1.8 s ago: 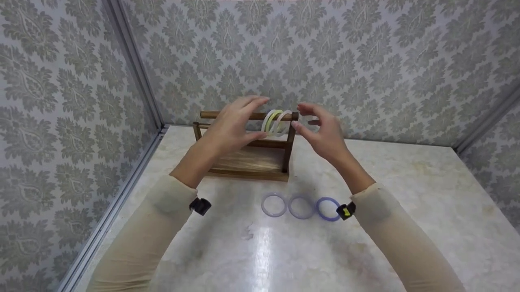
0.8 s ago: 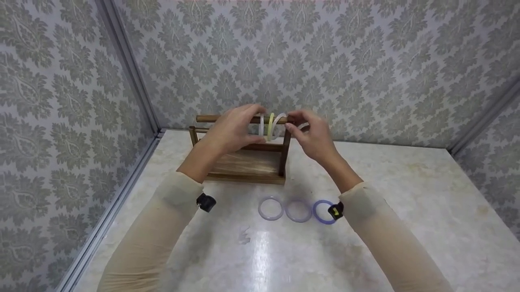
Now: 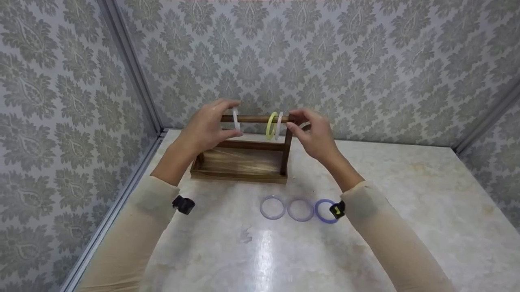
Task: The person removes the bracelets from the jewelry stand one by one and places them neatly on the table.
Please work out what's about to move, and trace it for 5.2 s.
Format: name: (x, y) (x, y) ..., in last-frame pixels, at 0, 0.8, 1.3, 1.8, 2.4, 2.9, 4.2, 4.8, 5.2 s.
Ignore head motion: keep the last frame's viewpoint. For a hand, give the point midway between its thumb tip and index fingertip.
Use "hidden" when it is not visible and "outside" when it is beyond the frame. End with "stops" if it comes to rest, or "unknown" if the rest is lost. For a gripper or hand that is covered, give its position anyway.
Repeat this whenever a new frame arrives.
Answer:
white bangle: (236, 120) (202, 119) (193, 132) (206, 162) (258, 206) (279, 234) (275, 235) stops
left hand: (238, 119) (202, 117) (191, 129) (206, 158) (260, 204) (277, 229) (269, 233) (268, 217) (268, 173)

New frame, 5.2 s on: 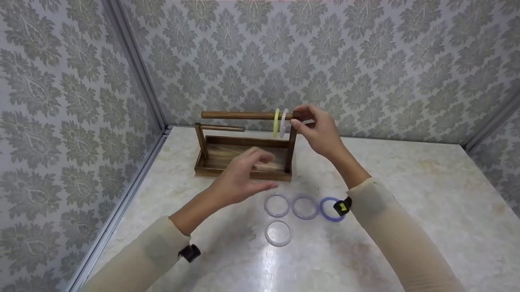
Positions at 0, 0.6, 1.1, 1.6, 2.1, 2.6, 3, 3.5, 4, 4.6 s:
yellow bangle: (276, 122) (276, 122) (276, 122) (276, 121) (275, 121) (260, 122) (243, 121) (231, 117) (206, 117) (197, 127)
left hand: (273, 171) (277, 120) (277, 119) (276, 120) (275, 120) (263, 121) (245, 119) (233, 116) (208, 114) (197, 126)

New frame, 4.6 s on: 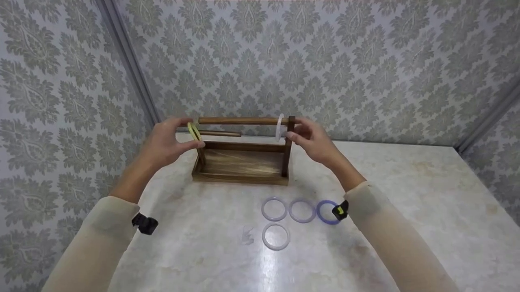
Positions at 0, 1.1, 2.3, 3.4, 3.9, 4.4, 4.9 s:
yellow bangle: (194, 133) (264, 191) (309, 237) (307, 242) stops
left hand: (194, 131) (263, 189) (308, 235) (303, 239) (301, 235) (293, 199) (284, 147)

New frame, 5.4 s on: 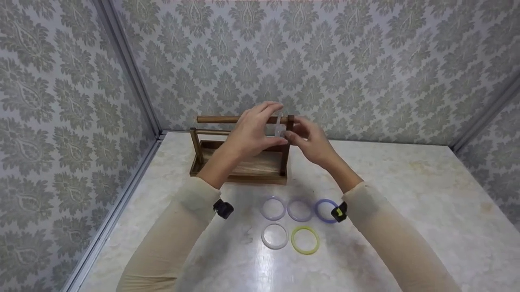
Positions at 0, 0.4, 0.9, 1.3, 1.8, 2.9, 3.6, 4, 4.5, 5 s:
pale pink translucent bangle: (279, 126) (277, 127) (277, 127) (269, 128) (257, 126) (207, 118) (194, 124) (193, 133) (220, 155) (268, 182)
left hand: (281, 122) (280, 123) (279, 125) (271, 124) (259, 123) (208, 116) (193, 122) (192, 131) (218, 153) (266, 181)

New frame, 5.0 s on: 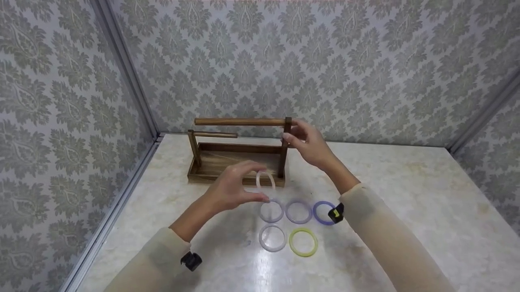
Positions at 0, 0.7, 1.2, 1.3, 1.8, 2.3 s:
pale pink translucent bangle: (266, 184) (314, 226) (329, 239) (330, 240) stops
left hand: (264, 183) (313, 222) (328, 236) stops

